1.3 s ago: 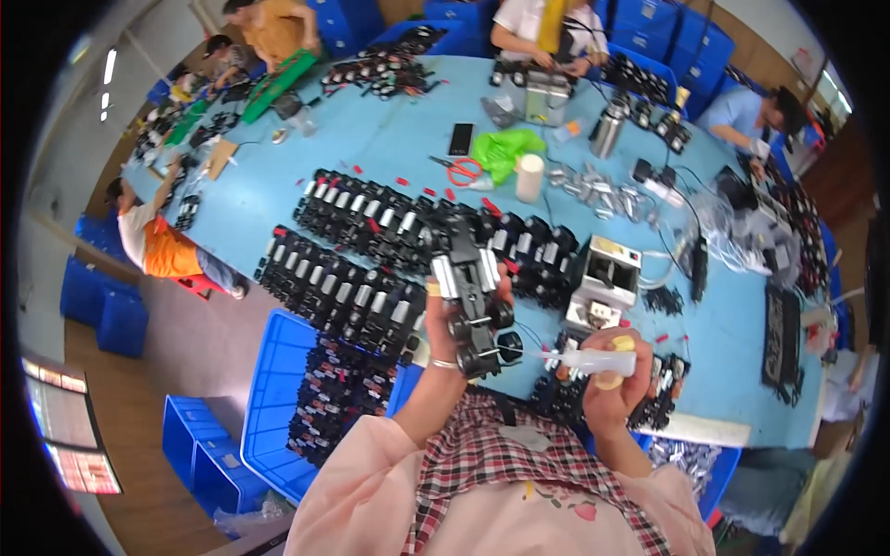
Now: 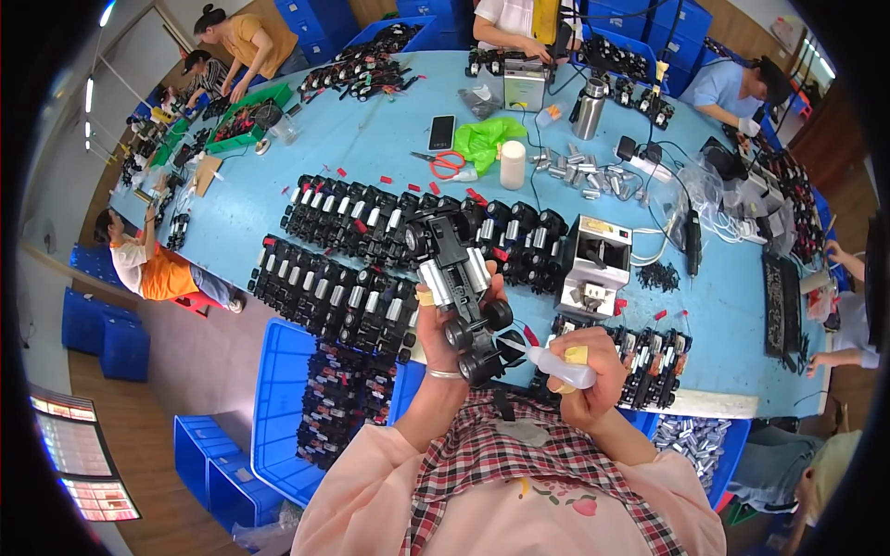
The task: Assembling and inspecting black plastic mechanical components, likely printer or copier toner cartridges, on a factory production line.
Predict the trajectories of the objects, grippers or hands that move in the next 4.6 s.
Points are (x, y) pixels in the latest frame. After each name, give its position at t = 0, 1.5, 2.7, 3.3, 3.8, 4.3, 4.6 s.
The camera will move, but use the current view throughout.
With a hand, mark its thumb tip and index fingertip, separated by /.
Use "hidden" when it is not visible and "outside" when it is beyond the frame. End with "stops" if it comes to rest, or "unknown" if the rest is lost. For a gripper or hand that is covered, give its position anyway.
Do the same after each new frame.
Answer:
black toy truck chassis with silver tanks: (459, 289) (455, 291) (447, 293) (415, 306) (467, 325) (436, 316) (440, 307)
small translucent glue bottle: (562, 368) (567, 367) (566, 364) (651, 314) hidden hidden hidden
small black plastic pin: hidden hidden hidden hidden hidden (644, 282) (674, 283)
left hand: (413, 286)/(473, 262) (409, 289)/(471, 258) (418, 318)/(475, 261) (385, 298)/(429, 281) (438, 310)/(482, 304) (397, 312)/(451, 293) (395, 302)/(448, 283)
right hand: (551, 368)/(565, 355) (558, 371)/(576, 353) (559, 369)/(574, 344) (645, 318)/(650, 310) (641, 297)/(646, 290) (654, 283)/(653, 282) (670, 282)/(669, 280)

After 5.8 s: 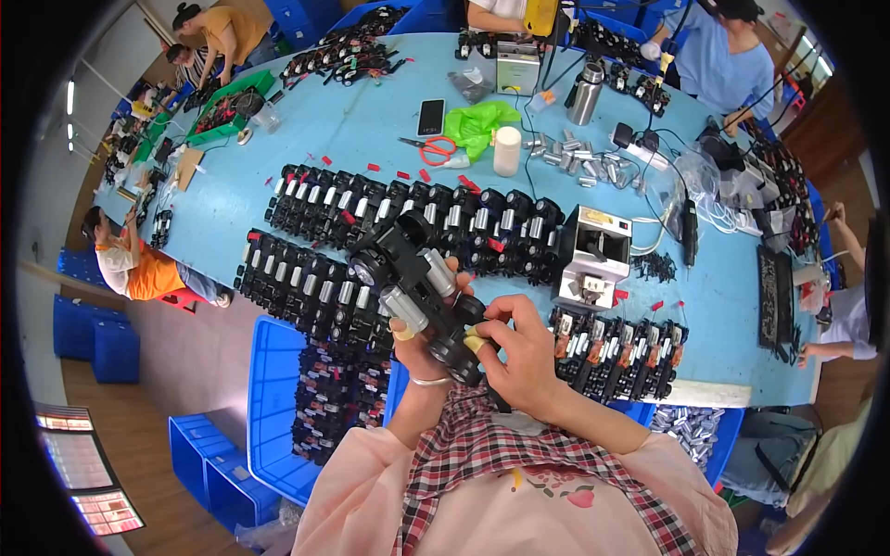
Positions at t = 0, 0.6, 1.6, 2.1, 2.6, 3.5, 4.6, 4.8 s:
black toy truck chassis with silver tanks: (421, 295) (426, 294) (417, 299) (436, 323) (431, 314) stops
black toy truck chassis with silver tanks: (559, 338) (559, 338) (559, 338) (559, 338) (559, 338) (430, 296) (453, 294) (455, 293)
small translucent glue bottle: hidden hidden hidden hidden hidden (596, 297) (555, 373) (557, 373)
left hand: (392, 319)/(436, 263) (400, 318)/(440, 259) (398, 327)/(438, 264) (436, 319)/(433, 308) (414, 314)/(406, 294) (399, 279)/(445, 269) (402, 279)/(461, 256) (403, 279)/(461, 254)
right hand: (485, 342)/(484, 333) (488, 343)/(485, 331) (497, 344)/(490, 334) (566, 336)/(560, 333) (633, 305)/(644, 290) (596, 305)/(606, 274) (546, 375)/(559, 359) (545, 375)/(559, 359)

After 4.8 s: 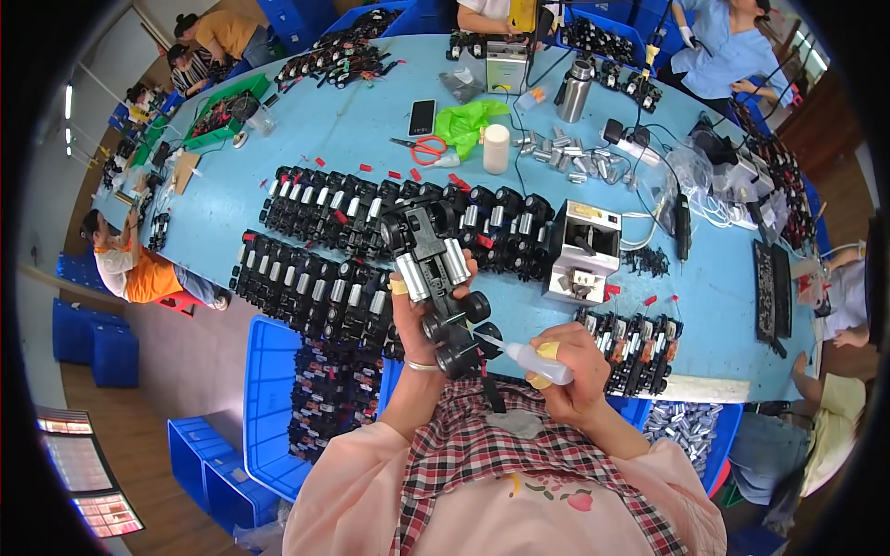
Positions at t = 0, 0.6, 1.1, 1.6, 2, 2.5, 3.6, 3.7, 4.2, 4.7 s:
black toy truck chassis with silver tanks: (437, 284) (437, 284) (434, 287) (436, 286) (434, 288) (443, 285) (396, 287) (405, 288) (434, 304) (429, 276)
small translucent glue bottle: (540, 363) (543, 363) (542, 369) (550, 374) (559, 380) (558, 377) (524, 306) (530, 300) stops
small black plastic pin: hidden hidden hidden hidden hidden hidden hidden hidden (624, 267) (546, 317)
left hand: (388, 272)/(446, 247) (391, 270)/(450, 248) (386, 275)/(453, 251) (383, 282)/(451, 248) (394, 314)/(451, 248) (406, 322)/(458, 244) (351, 277)/(389, 259) (362, 274)/(400, 256) (392, 302)/(425, 275) (379, 276)/(428, 244)
right hand: (530, 367)/(542, 348) (531, 366)/(547, 349) (526, 375)/(546, 356) (541, 377)/(555, 362) (547, 388)/(560, 369) (542, 387)/(560, 362) (523, 316)/(528, 304) (536, 322)/(540, 310) (623, 276)/(624, 273) (562, 317)/(558, 310)

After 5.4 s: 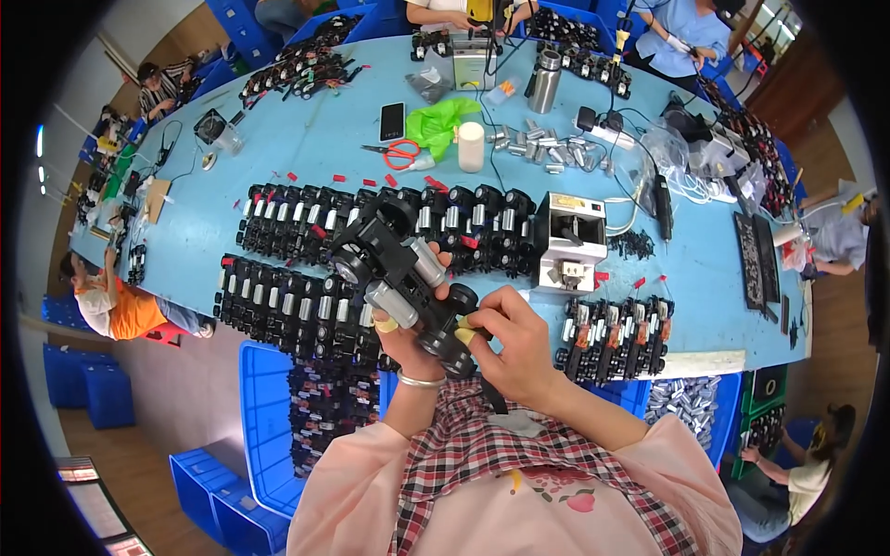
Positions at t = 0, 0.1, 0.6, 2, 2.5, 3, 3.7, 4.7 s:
black toy truck chassis with silver tanks: (407, 285) (404, 288) (407, 291) (481, 346) stops
black toy truck chassis with silver tanks: hidden hidden hidden (596, 322) (571, 363) (491, 335) (497, 297) (606, 290)
small translucent glue bottle: (520, 296) (520, 296) (520, 296) (520, 296) (520, 296) (504, 297) (648, 304) (671, 362)
left hand: (373, 302)/(419, 245) (377, 311)/(415, 248) (379, 312)/(419, 249) (572, 351)/(541, 323) (499, 380)/(506, 352) (447, 290)/(479, 279) (440, 252)/(479, 236) (489, 266)/(560, 234)
right hand: (474, 332)/(477, 323) (473, 334)/(475, 326) (477, 333)/(478, 324) (616, 281)/(617, 266) (580, 312)/(578, 299) (499, 317)/(509, 300) (640, 316)/(650, 284) (656, 368)/(673, 348)

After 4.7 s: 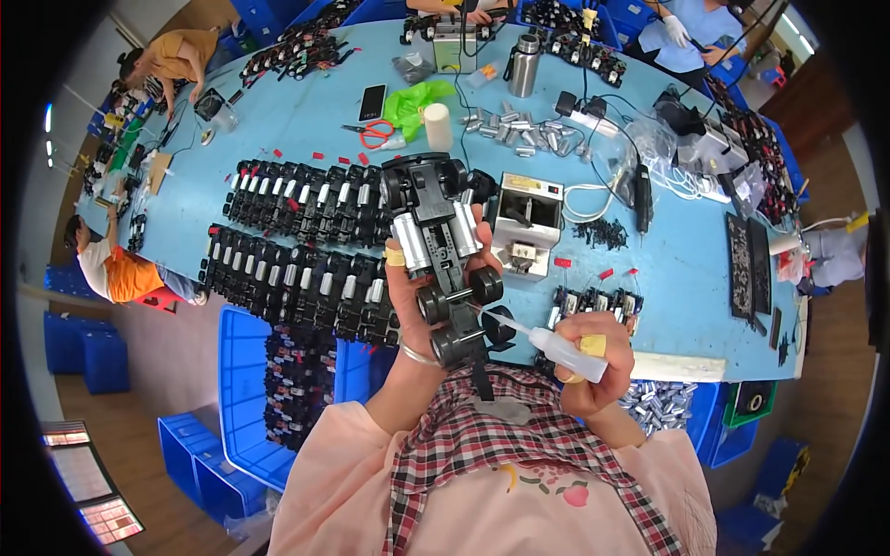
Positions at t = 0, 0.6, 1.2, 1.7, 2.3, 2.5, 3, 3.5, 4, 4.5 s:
black toy truck chassis with silver tanks: (441, 256) (438, 250) (435, 244) (437, 254) (435, 259) (436, 260) (440, 263) (445, 260) (445, 257) (460, 263)
small translucent glue bottle: (567, 354) (567, 352) (543, 357) (581, 359) (569, 365) (571, 366) (565, 371) (572, 371) (590, 383) (585, 380)
left hand: (388, 236)/(472, 210) (385, 230)/(471, 206) (380, 234)/(459, 204) (376, 245)/(472, 207) (374, 251)/(462, 211) (377, 252)/(464, 211) (379, 255)/(468, 216) (385, 252)/(478, 215) (398, 295)/(476, 201) (417, 325)/(496, 215)
right hand: (557, 360)/(579, 340) (560, 353)/(577, 338) (548, 362)/(568, 345) (571, 364)/(596, 349) (562, 370)/(585, 355) (562, 372)/(585, 356) (561, 371)/(577, 360) (568, 374)/(583, 361) (586, 388)/(610, 367) (576, 383)/(597, 367)

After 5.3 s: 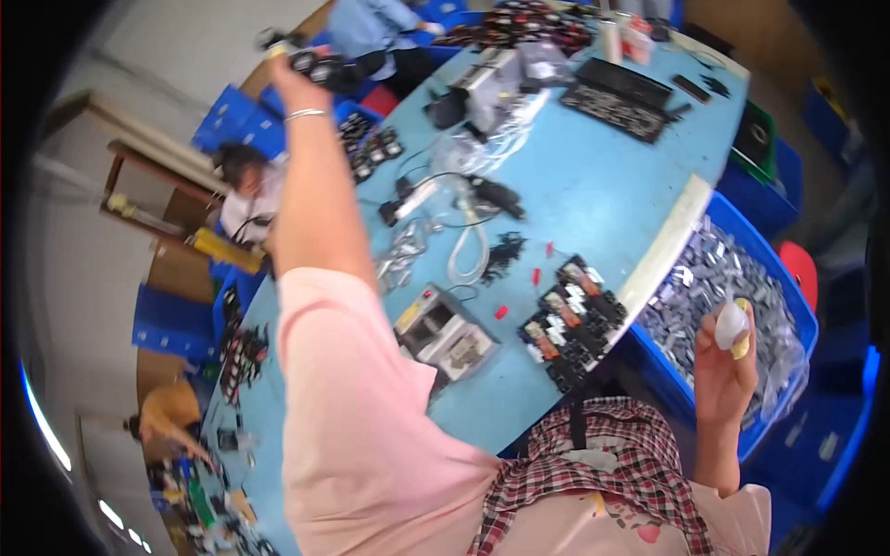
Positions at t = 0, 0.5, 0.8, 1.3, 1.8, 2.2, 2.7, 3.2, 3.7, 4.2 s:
black toy truck chassis with silver tanks: (309, 64) (465, 350) (442, 364) (366, 429) (398, 479) (403, 387) (413, 381) (394, 372) (447, 314) (417, 414)
small translucent glue bottle: (730, 324) (607, 252) (581, 257) (586, 251) (586, 251) (586, 251) (586, 251) (586, 251) (586, 251) hidden
small black plastic pin: hidden hidden hidden hidden (508, 264) (488, 351) (470, 404) hidden hidden hidden
left hand: (278, 51)/(300, 44) (444, 326)/(480, 304) (477, 308)/(445, 281) (336, 453)/(356, 398) (367, 497)/(382, 450) (370, 414)/(388, 364) (391, 410)/(405, 341) (388, 407)/(403, 344) (420, 349)/(464, 288) (384, 441)/(409, 386)
right hand: (744, 342)/(740, 297) (605, 264)/(611, 246) (583, 267)/(581, 252) (520, 275)/(517, 269) (516, 267)/(512, 263) (493, 351)/(491, 347) (483, 406)/(482, 397) (463, 402)/(465, 393) (521, 372)/(518, 360) (352, 116)/(346, 106)

